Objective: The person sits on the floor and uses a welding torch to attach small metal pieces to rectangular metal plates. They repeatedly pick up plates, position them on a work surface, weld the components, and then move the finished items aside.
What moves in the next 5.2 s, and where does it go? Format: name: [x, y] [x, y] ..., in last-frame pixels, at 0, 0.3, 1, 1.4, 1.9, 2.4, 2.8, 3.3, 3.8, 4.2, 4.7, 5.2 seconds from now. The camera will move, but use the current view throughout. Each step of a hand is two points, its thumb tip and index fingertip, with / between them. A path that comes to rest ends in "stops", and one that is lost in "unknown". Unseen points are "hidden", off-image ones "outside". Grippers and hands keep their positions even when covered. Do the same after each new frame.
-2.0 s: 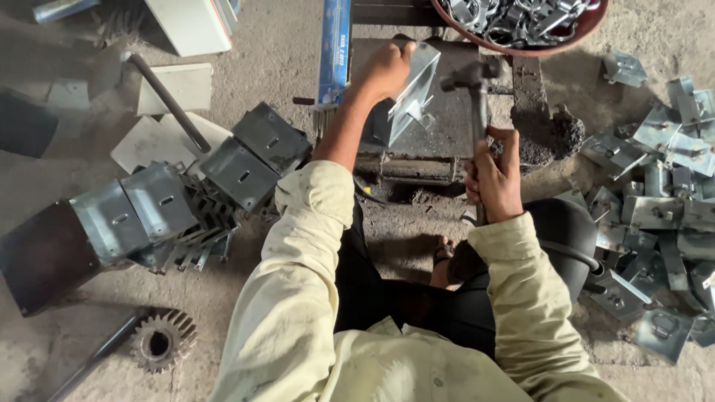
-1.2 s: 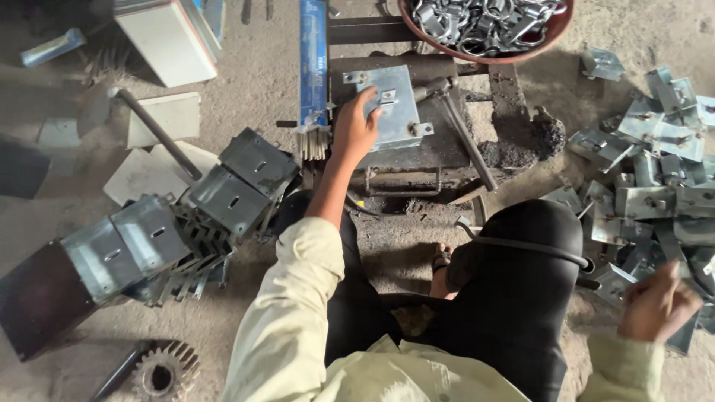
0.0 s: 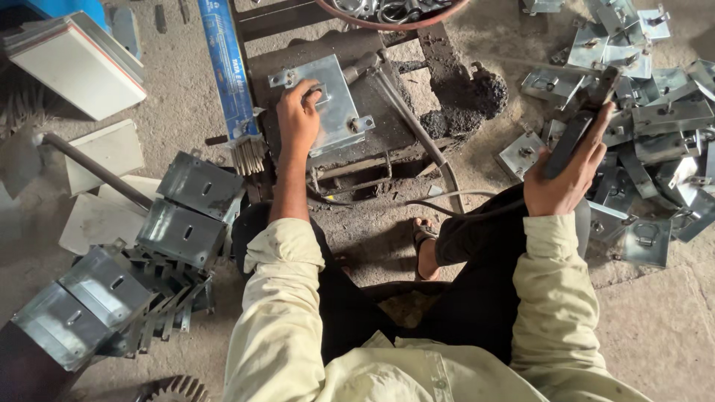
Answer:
black welding electrode holder with rod: [579, 125] [555, 141] [534, 155] [446, 164] [433, 171] [429, 171] [427, 171] [426, 171] [424, 171] [429, 173] [422, 171] [423, 172]
left hand: [316, 90]/[316, 82] [320, 93]/[319, 83] [323, 98]/[318, 91] [321, 97]/[320, 92] [324, 96]/[320, 94] [327, 97]/[321, 93] [327, 97]/[321, 94] [328, 97]/[323, 94] [322, 95]/[319, 91] [323, 93]/[321, 91] [328, 95]/[322, 93] [311, 108]/[302, 97]
right hand: [544, 151]/[614, 119] [510, 166]/[587, 137] [496, 174]/[569, 141] [423, 188]/[473, 148] [413, 192]/[459, 151] [411, 195]/[454, 154] [409, 195]/[452, 154] [410, 195]/[452, 153] [407, 195]/[451, 151] [410, 191]/[459, 154] [407, 194]/[450, 153] [407, 193]/[452, 153]

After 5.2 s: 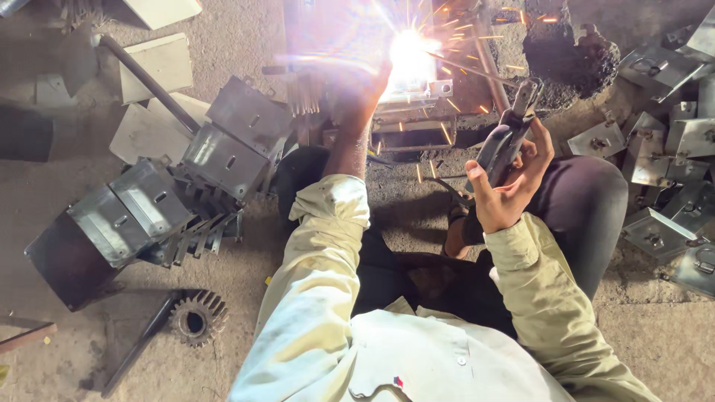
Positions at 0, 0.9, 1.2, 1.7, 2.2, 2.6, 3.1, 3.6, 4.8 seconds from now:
galvanized metal tray plate with tabs: [400, 53] [400, 53] [400, 53] [400, 53] [409, 52] [370, 77] [388, 89] [414, 104] [400, 49]
black welding electrode holder with rod: [505, 142] [623, 162] [664, 217] [623, 225] stops
left hand: [374, 47]/[366, 33] [395, 29]/[394, 31] [394, 37]/[390, 32] [407, 62]/[345, 41] [435, 88]/[357, 71] [313, 99]/[342, 81] [340, 142]/[388, 120] [356, 129]/[406, 116] [365, 107]/[349, 64]
right hand: [469, 162]/[534, 125] [634, 164]/[646, 141] [707, 229]/[669, 213] [683, 192]/[713, 181] [467, 116]/[468, 107] [478, 121]/[480, 112] [390, 180]/[403, 137] [407, 160]/[403, 141] [654, 167]/[631, 185]

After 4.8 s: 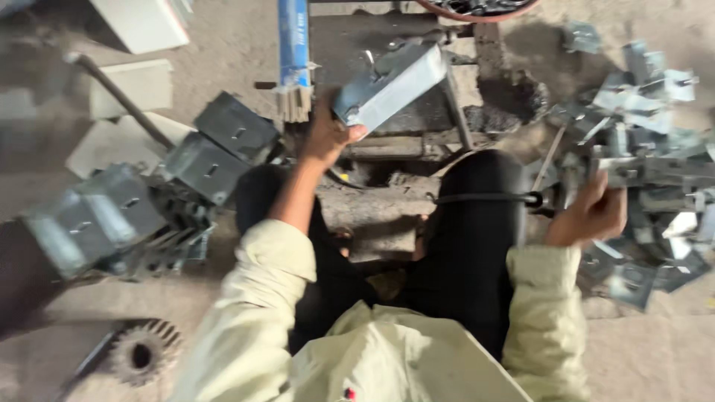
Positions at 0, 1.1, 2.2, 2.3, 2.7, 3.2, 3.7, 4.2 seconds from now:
black welding electrode holder with rod: [544, 208] [460, 134] [490, 149] stops
left hand: [359, 136]/[345, 102] [352, 147]/[330, 100] [311, 125]/[305, 110] [313, 125]/[307, 111] [311, 127]/[305, 116] [316, 126]/[314, 114] [319, 126]/[317, 115] [374, 171]/[373, 166]
right hand: [592, 183]/[577, 201] [432, 153]/[486, 115] [453, 171]/[504, 135] [453, 170]/[503, 134] [452, 171]/[501, 133] [456, 170]/[500, 135] [459, 166]/[499, 132] [464, 168]/[499, 134]

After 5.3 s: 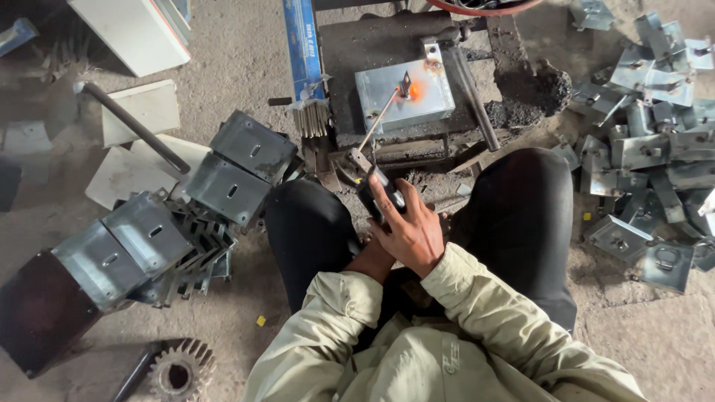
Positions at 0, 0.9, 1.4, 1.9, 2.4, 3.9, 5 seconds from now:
galvanized metal tray plate with tabs: [404, 96] [404, 96] [404, 96] [404, 96] [404, 96] [386, 119] hidden
black welding electrode holder with rod: [378, 190] [378, 183] [379, 183] [379, 182] [378, 183] [553, 263] hidden
left hand: [408, 189]/[403, 177] [415, 183]/[409, 172] [417, 183]/[410, 171] [418, 183]/[411, 172] [421, 183]/[413, 171] [359, 121]/[346, 117] [260, 222]/[251, 212]
right hand: [371, 221]/[373, 176] [372, 218]/[376, 170] [373, 216]/[378, 169] [373, 216]/[378, 166] [373, 217]/[376, 167] [567, 272]/[540, 265] [487, 150]/[491, 140]

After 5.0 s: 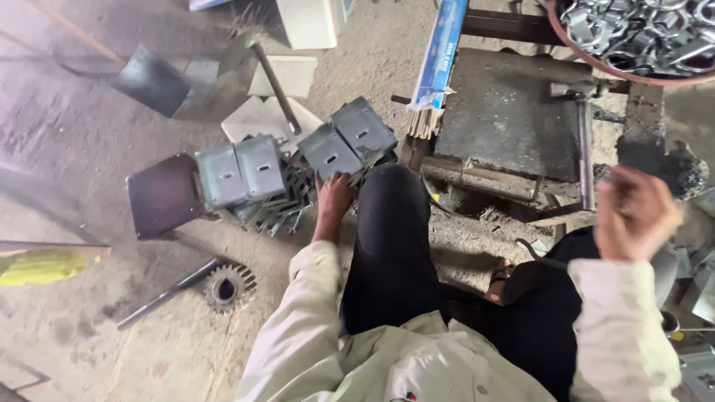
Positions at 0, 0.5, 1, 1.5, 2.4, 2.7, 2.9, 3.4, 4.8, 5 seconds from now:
ball-peen hammer: [584, 136] [584, 136] [584, 136] [584, 136] [584, 136] [584, 136] [584, 136] [584, 136] [632, 201] [543, 189]
galvanized metal tray plate with tabs: [330, 155] [301, 156] [455, 109] [532, 162] [546, 162] [546, 162] [546, 162] [546, 162] [522, 157] [522, 159]
metal ring handle with clip: hidden hidden hidden hidden [598, 33] [575, 129] [549, 142] [534, 159] [524, 165] hidden
left hand: [351, 188]/[347, 176] [292, 144]/[294, 152] [413, 110]/[413, 123] [505, 203]/[515, 198] [591, 44]/[574, 39] [556, 112]/[545, 120] [553, 135]/[544, 136] [524, 180]/[526, 170] [518, 218]/[512, 195] [519, 218]/[512, 195]
right hand: [608, 192]/[617, 183] [550, 178]/[547, 172] [547, 184]/[551, 170] [579, 179]/[584, 166] [580, 167]/[596, 150] [556, 169]/[598, 148] [529, 169]/[535, 164] [531, 170]/[534, 157] [580, 231]/[624, 204] [544, 214]/[567, 179]

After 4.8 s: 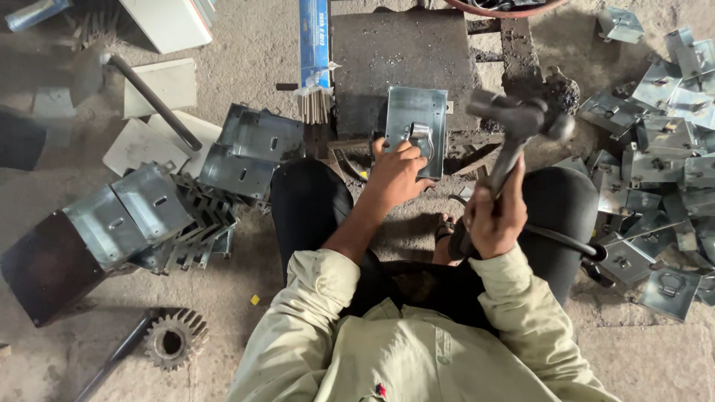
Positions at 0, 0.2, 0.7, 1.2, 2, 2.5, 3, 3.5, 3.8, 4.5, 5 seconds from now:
ball-peen hammer: [509, 154] [436, 162] [473, 142] [470, 115] [479, 110] [464, 104] stops
black welding electrode holder with rod: [597, 264] [597, 264] [597, 264] [597, 264] [597, 264] [590, 271] [585, 276] [609, 198] [567, 154] [575, 149] [523, 136]
galvanized metal tray plate with tabs: [416, 132] [416, 133] [428, 84] [409, 71] [400, 78] stops
metal ring handle with clip: [420, 138] hidden hidden hidden hidden [399, 78] stops
left hand: [433, 187]/[422, 166] [433, 187]/[422, 167] [420, 77]/[407, 81] [410, 21]/[394, 42] [381, 33]/[385, 61] [389, 115]/[388, 120] [394, 69]/[393, 60] [398, 68]/[396, 55] [394, 72]/[389, 64] stops
right hand: [480, 190]/[508, 155] [448, 182]/[456, 145] [462, 178]/[482, 138] [452, 169]/[472, 130] [472, 132]/[483, 97] [538, 136]/[538, 122] [606, 272]/[570, 266] [635, 184]/[645, 172] [526, 163]/[615, 140] [533, 163]/[616, 139] [493, 149]/[556, 115]

